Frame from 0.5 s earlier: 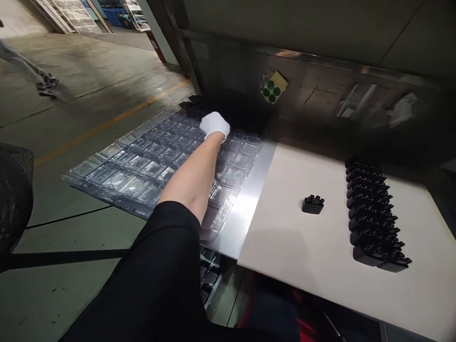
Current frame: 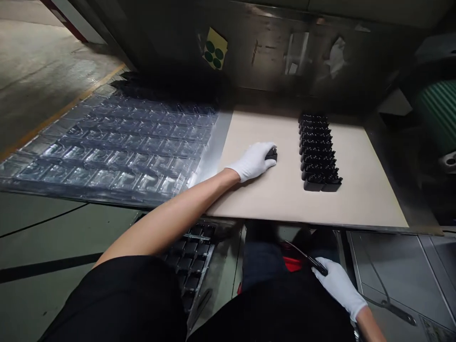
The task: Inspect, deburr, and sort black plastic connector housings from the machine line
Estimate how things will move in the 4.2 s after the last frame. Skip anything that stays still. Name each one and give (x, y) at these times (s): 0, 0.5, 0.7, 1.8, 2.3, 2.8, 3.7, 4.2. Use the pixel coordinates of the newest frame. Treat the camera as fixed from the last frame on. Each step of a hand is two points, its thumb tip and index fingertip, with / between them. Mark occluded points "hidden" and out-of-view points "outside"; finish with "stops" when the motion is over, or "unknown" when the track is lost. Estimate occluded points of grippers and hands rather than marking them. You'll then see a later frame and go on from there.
black air blow gun with thin metal nozzle: (316, 264) (325, 282) (328, 282) (332, 267) hidden hidden hidden hidden
black plastic connector housing: (271, 154) (270, 254) (269, 248) (179, 321) outside (136, 340) hidden hidden
left hand: (273, 166)/(277, 153) (277, 258)/(269, 248) (276, 254)/(269, 244) (193, 317)/(183, 317) outside (142, 334)/(135, 333) (317, 182)/(313, 165) (302, 120)/(294, 116)
right hand: (313, 270)/(310, 269) (321, 286)/(337, 299) (322, 288)/(337, 300) (327, 277)/(331, 274) unknown

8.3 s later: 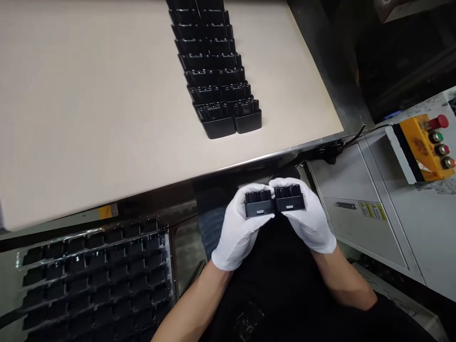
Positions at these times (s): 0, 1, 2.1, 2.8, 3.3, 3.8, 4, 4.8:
black plastic connector housing: (259, 202) (344, 94) (357, 139) (338, 150) (316, 153) (321, 153) (321, 158) (323, 163)
black plastic connector housing: (289, 198) (404, 89) (422, 136) (395, 143) (348, 147) (385, 159) (376, 165) (370, 156)
left hand: (279, 214)/(264, 189) (379, 102)/(346, 88) (390, 165)/(373, 120) (361, 157)/(366, 121) (330, 167)/(322, 125) (355, 176)/(319, 99) (354, 180)/(315, 100) (326, 168)/(324, 94)
right hand: (274, 208)/(277, 185) (386, 90)/(376, 77) (413, 149)/(394, 117) (359, 149)/(375, 113) (335, 160)/(349, 110) (339, 172)/(407, 96) (334, 173)/(383, 112) (350, 157)/(381, 80)

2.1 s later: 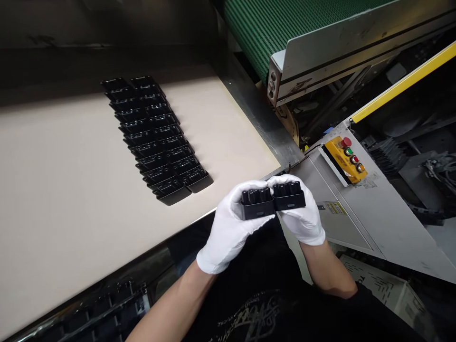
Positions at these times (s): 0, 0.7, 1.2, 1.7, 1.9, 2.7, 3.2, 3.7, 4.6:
black plastic connector housing: (258, 202) (252, 208) (248, 203) (231, 224) (231, 227) (238, 225) (236, 219) (230, 226) (214, 239)
black plastic connector housing: (289, 196) (282, 198) (263, 199) (268, 217) (269, 219) (253, 224) (255, 216) (257, 216) (247, 211)
left hand: (278, 215)/(265, 187) (268, 207)/(264, 186) (257, 214)/(251, 178) (254, 232)/(225, 187) (253, 236)/(223, 188) (248, 221)/(225, 188) (244, 217)/(214, 185) (229, 223)/(215, 185) (225, 233)/(234, 229)
right hand: (281, 209)/(278, 181) (264, 204)/(267, 180) (259, 208)/(258, 175) (254, 224)/(263, 188) (253, 224)/(262, 190) (255, 216)/(237, 195) (268, 214)/(242, 194) (269, 217)/(246, 200) (252, 218)/(242, 204)

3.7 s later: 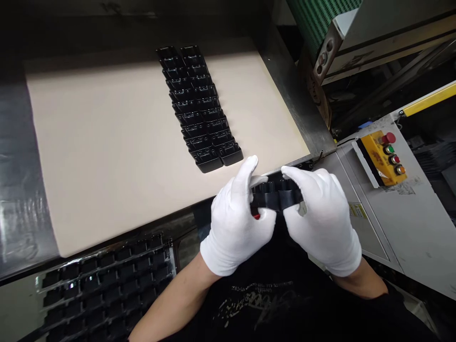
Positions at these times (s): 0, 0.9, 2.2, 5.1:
black plastic connector housing: (265, 197) (246, 206) (221, 214) (137, 179)
black plastic connector housing: (289, 194) (277, 189) (253, 193) (190, 45)
left hand: (260, 196)/(260, 153) (257, 203)/(264, 202) (243, 226)/(240, 201) (157, 181)/(158, 167)
right hand: (300, 198)/(280, 177) (280, 196)/(273, 182) (258, 186)/(243, 182) unknown

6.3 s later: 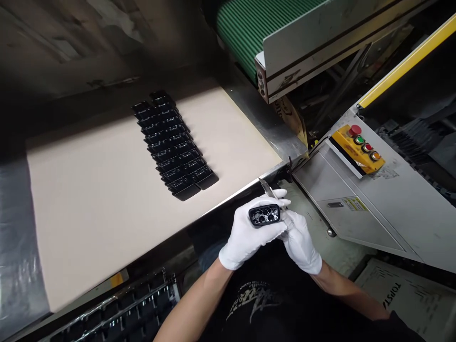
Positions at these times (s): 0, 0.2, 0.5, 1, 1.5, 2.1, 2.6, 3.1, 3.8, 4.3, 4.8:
black plastic connector housing: (264, 215) (268, 215) (268, 219) (263, 231) (247, 232) (250, 239) (255, 239) (266, 245) (277, 245) (253, 235) (257, 239)
slim metal deburring knife: (271, 194) (276, 199) (285, 204) (278, 214) (282, 216) (260, 233) (263, 236) (272, 244) (285, 245) (297, 232) (264, 240)
left hand: (289, 226)/(286, 204) (294, 227)/(289, 209) (294, 235)/(287, 215) (280, 251)/(277, 225) (264, 239)/(262, 225) (260, 237)/(254, 226) (261, 235)/(256, 230) (268, 250)/(265, 236) (275, 248)/(273, 240) (277, 245)/(261, 229) (272, 242)/(263, 231)
right hand: (280, 211)/(282, 230) (282, 212)/(283, 234) (288, 205)/(279, 220) (263, 229)/(257, 219) (275, 220)/(268, 223) (270, 230)/(285, 243) (264, 236)/(279, 251) (266, 241)/(278, 256) (281, 243)/(284, 260) (283, 228)/(282, 246) (273, 237)/(279, 252)

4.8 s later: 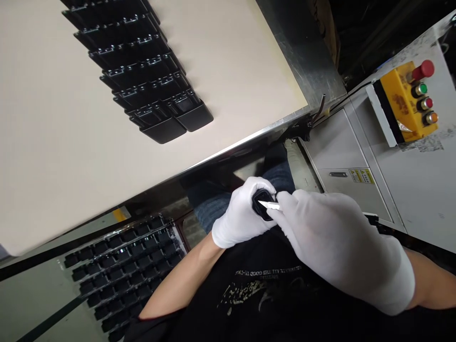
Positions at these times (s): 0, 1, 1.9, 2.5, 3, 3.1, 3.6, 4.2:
black plastic connector housing: (264, 203) (265, 204) (271, 201) (267, 186) (275, 196) (303, 181) (171, 219) hidden
slim metal deburring knife: (275, 206) (272, 208) (280, 204) (290, 207) (366, 192) (408, 183) (274, 75) (262, 8)
left hand: (281, 208)/(272, 195) (272, 202)/(272, 199) (266, 202)/(270, 196) (274, 194)/(270, 187) (300, 200)/(292, 186) (292, 192)/(291, 183) (197, 227)/(199, 199) unknown
right hand: (288, 205)/(293, 223) (278, 208)/(288, 224) (274, 203)/(282, 216) (284, 207)/(290, 224) (367, 178)/(344, 185) (397, 173)/(374, 190) (264, 71)/(257, 93) (258, 16)/(256, 19)

